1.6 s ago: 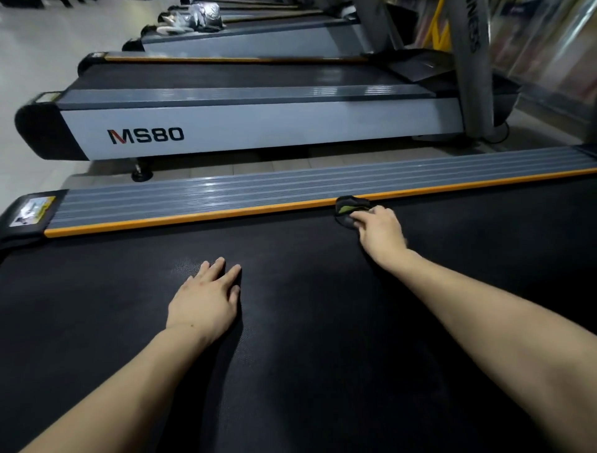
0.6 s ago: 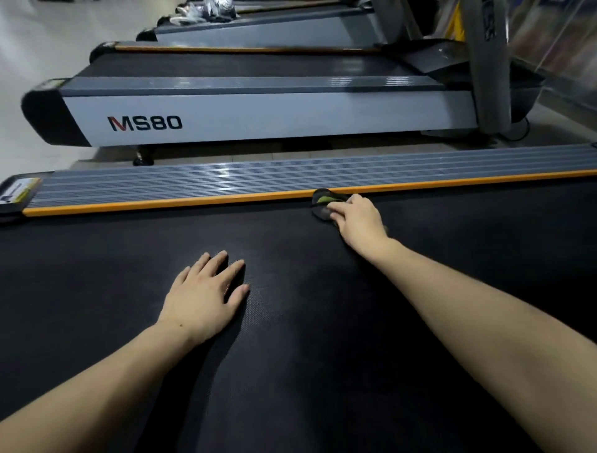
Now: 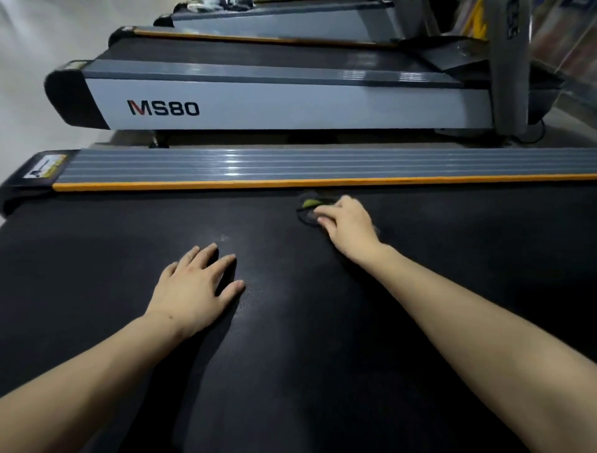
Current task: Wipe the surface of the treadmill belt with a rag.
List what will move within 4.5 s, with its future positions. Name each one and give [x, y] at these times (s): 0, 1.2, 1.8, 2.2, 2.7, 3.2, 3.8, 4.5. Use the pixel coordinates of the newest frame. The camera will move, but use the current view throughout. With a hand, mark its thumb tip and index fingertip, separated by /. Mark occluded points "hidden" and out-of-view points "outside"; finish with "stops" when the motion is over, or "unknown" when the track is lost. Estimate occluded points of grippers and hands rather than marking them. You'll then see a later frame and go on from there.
dark gray and green rag: [315, 209] [253, 264] [228, 246] [229, 199] [229, 242] [231, 219] [255, 229] [324, 295]
left hand: [242, 281]/[234, 252] [208, 286]/[201, 257] [209, 289]/[202, 257] [210, 288]/[202, 261] [211, 290]/[203, 261] [213, 291]/[203, 262] [211, 290]/[203, 263] [282, 303]/[268, 286]
right hand: [318, 218]/[314, 211] [265, 278]/[259, 271] [236, 255]/[233, 250] [232, 207]/[232, 202] [238, 253]/[237, 246] [235, 230]/[232, 221] [259, 242]/[256, 235] [339, 310]/[330, 298]

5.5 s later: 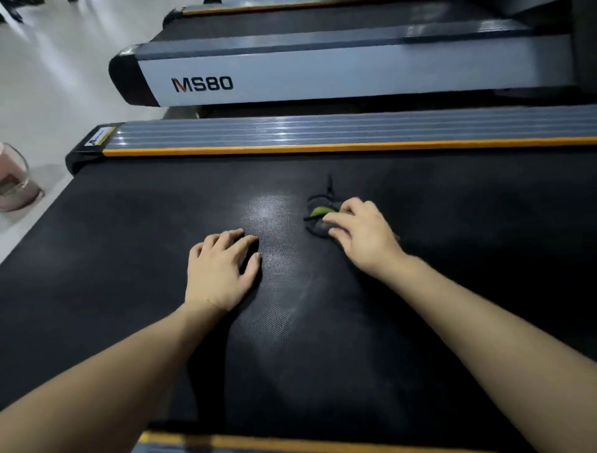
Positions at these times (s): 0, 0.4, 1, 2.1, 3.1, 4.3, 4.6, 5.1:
dark gray and green rag: [324, 214] [303, 216] [271, 221] [217, 215] [209, 171] [203, 241] [201, 317] [246, 318]
left hand: [255, 256]/[251, 242] [231, 276]/[237, 259] [187, 323]/[196, 295] [168, 299]/[164, 262] [170, 306]/[171, 266] [140, 317]/[143, 295] [164, 302]/[171, 285] [212, 319]/[218, 293]
right hand: [330, 227]/[326, 218] [307, 228]/[304, 219] [274, 233]/[273, 226] [217, 227]/[220, 210] [212, 175]/[213, 163] [207, 253]/[205, 238] [213, 322]/[203, 306] [263, 325]/[253, 306]

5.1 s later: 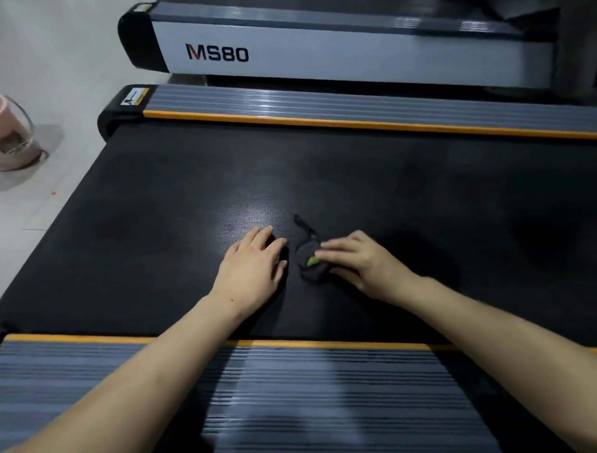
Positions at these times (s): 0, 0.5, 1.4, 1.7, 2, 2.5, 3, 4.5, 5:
dark gray and green rag: [315, 260] [339, 263] [355, 222] [356, 244] [356, 245] [352, 246] [294, 280] [293, 302] [234, 285]
left hand: [283, 261]/[282, 242] [293, 264]/[292, 246] [288, 288]/[282, 277] [282, 292]/[285, 279] [281, 292]/[284, 277] [287, 297]/[289, 281] [225, 294]/[230, 278] [161, 290]/[167, 274] [150, 287]/[163, 271]
right hand: [331, 265]/[320, 250] [356, 269]/[345, 253] [366, 232]/[357, 217] [368, 255]/[359, 238] [365, 256]/[357, 239] [357, 260]/[358, 244] [297, 292]/[299, 280] [303, 310]/[292, 303] [241, 295]/[233, 286]

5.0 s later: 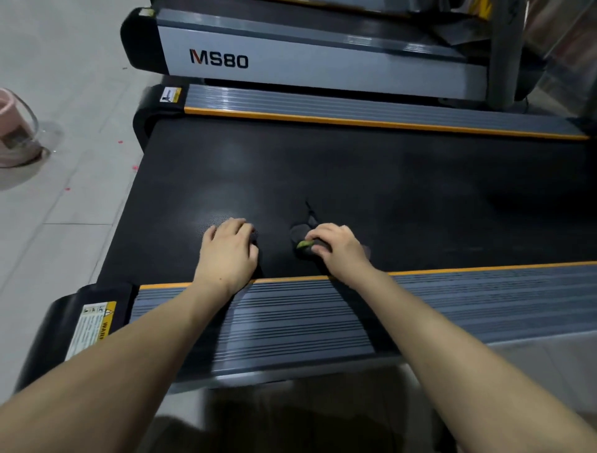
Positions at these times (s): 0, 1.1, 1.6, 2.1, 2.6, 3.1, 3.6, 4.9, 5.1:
dark gray and green rag: [307, 241] [289, 186] [284, 143] [278, 129] [263, 125] [248, 128] [237, 122] [169, 151] [169, 119]
left hand: [249, 243]/[251, 233] [260, 226]/[260, 216] [260, 178]/[258, 171] [254, 176]/[253, 165] [242, 170]/[235, 164] [238, 174]/[233, 168] [222, 182]/[217, 174] [172, 179]/[162, 169] [172, 181]/[162, 167]
right hand: [314, 248]/[306, 242] [296, 189]/[290, 184] [290, 147]/[285, 142] [282, 132]/[280, 127] [267, 126]/[269, 124] [255, 132]/[248, 126] [242, 128]/[236, 126] [181, 154]/[175, 151] [174, 116]/[171, 114]

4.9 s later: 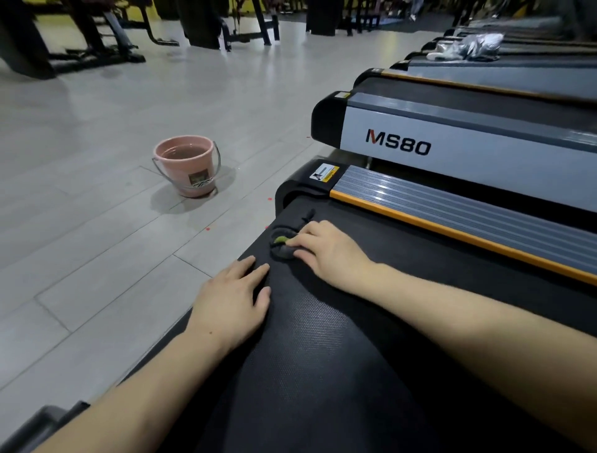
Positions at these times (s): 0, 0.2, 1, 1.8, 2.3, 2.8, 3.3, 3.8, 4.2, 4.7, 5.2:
dark gray and green rag: [285, 242] [307, 200] [290, 245] [293, 255] [338, 245] [376, 242] [402, 243] [429, 242] [438, 267] [447, 305] [463, 350]
left hand: [267, 284]/[267, 262] [266, 285]/[268, 260] [260, 295]/[258, 273] [251, 328]/[243, 293] [270, 327]/[262, 294] [310, 335]/[300, 299] [329, 344]/[318, 305] [361, 360]/[350, 317] [386, 357]/[373, 316] [404, 359]/[389, 319] [434, 394]/[410, 347]
right hand: [298, 250]/[293, 242] [314, 199]/[312, 195] [304, 254]/[296, 244] [301, 270]/[295, 257] [347, 258]/[340, 248] [381, 254]/[374, 243] [410, 258]/[403, 245] [439, 257]/[432, 244] [449, 282]/[439, 268] [467, 321]/[456, 296] [488, 370]/[471, 339]

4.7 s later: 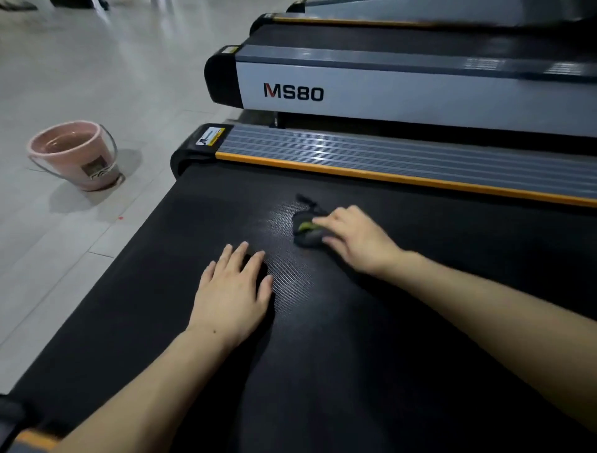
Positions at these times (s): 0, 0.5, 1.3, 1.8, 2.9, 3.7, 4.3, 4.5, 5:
dark gray and green rag: [310, 228] [318, 258] [359, 222] [335, 261] [282, 275] [175, 366] [138, 354] [189, 259] [161, 256]
left hand: [268, 275]/[262, 250] [287, 293]/[280, 267] [257, 346]/[260, 310] [250, 357]/[256, 321] [141, 394]/[164, 354] [88, 379]/[114, 343] [47, 385]/[78, 342] [40, 385]/[65, 351] [35, 390]/[57, 363]
right hand: [324, 236]/[317, 219] [335, 266]/[325, 248] [369, 230]/[368, 216] [344, 273]/[343, 256] [288, 286]/[287, 268] [187, 386]/[184, 359] [151, 371]/[146, 346] [195, 268]/[198, 255] [167, 267]/[171, 252]

